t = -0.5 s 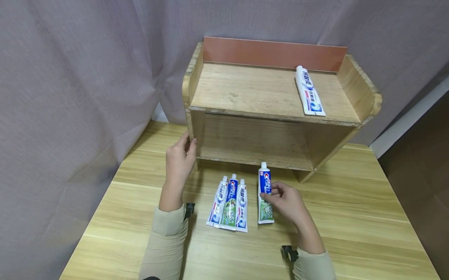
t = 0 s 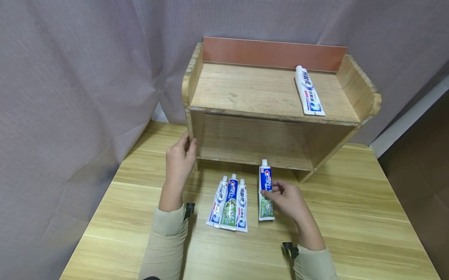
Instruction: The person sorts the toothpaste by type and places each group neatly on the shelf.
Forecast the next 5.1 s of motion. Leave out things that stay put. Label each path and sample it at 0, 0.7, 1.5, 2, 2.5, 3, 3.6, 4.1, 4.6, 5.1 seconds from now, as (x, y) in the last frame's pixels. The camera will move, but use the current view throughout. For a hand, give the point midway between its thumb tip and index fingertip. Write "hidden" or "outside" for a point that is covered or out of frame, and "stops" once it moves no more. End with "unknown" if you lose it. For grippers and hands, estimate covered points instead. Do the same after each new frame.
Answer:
blue and green Crest toothpaste tube: (266, 191) (266, 190) (267, 187) (268, 184) (269, 183) (269, 181) (270, 177) (272, 174) (273, 171) (274, 168)
right hand: (272, 190) (272, 188) (273, 186) (275, 183) (275, 182) (275, 180) (277, 176) (279, 173) (280, 170) (281, 168)

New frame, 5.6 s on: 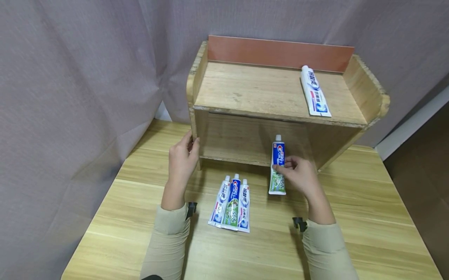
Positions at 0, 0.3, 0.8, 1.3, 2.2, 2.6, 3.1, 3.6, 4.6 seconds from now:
blue and green Crest toothpaste tube: (278, 166) (279, 164) (280, 161) (281, 157) (284, 151) (284, 149) (285, 147) (286, 145) (285, 143)
right hand: (285, 165) (286, 163) (287, 160) (287, 155) (291, 149) (292, 147) (292, 146) stops

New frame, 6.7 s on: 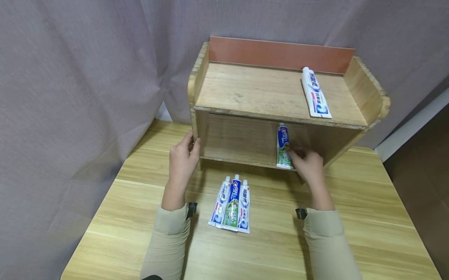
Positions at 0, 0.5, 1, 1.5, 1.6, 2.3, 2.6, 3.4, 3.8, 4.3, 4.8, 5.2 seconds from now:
right hand: (297, 149) (300, 151) (303, 154) (306, 161) (305, 162) (301, 163) (289, 167) (267, 180) (260, 190) (255, 194) (253, 200) (253, 200)

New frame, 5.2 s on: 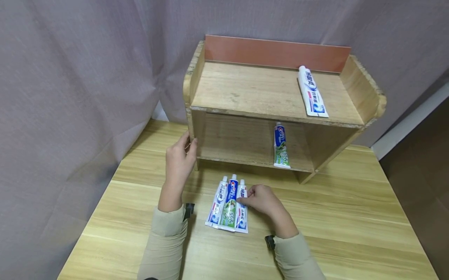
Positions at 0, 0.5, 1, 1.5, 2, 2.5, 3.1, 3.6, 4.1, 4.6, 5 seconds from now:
white toothpaste tube with blue lettering: (242, 207) (243, 207) (243, 206) (248, 204) (249, 203) (248, 200) (248, 197) (248, 193) (248, 190) (249, 188) (249, 185)
right hand: (250, 200) (251, 201) (251, 200) (253, 199) (253, 198) (253, 194) (254, 190) (254, 189) (254, 187) (256, 185) (255, 182)

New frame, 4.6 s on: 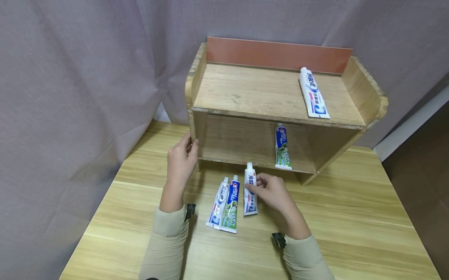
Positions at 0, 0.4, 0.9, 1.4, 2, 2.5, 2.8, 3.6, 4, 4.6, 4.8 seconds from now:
white toothpaste tube with blue lettering: (250, 189) (251, 186) (252, 182) (252, 178) (252, 174) (253, 172) (253, 171) (253, 169) (253, 168) stops
right hand: (257, 186) (257, 183) (258, 179) (259, 175) (259, 171) (259, 169) (260, 168) (260, 166) (259, 165) stops

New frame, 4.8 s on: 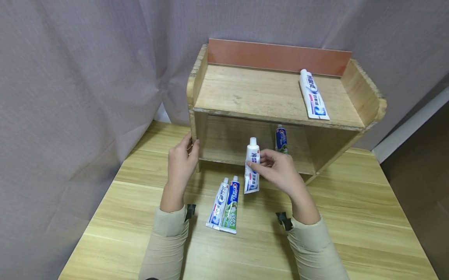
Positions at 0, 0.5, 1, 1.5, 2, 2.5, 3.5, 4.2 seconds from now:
white toothpaste tube with blue lettering: (253, 166) (253, 164) (253, 162) (254, 161) (254, 158) (255, 155) (256, 147) (257, 141)
right hand: (258, 163) (259, 162) (259, 160) (260, 158) (261, 156) (262, 153) (262, 145) (263, 139)

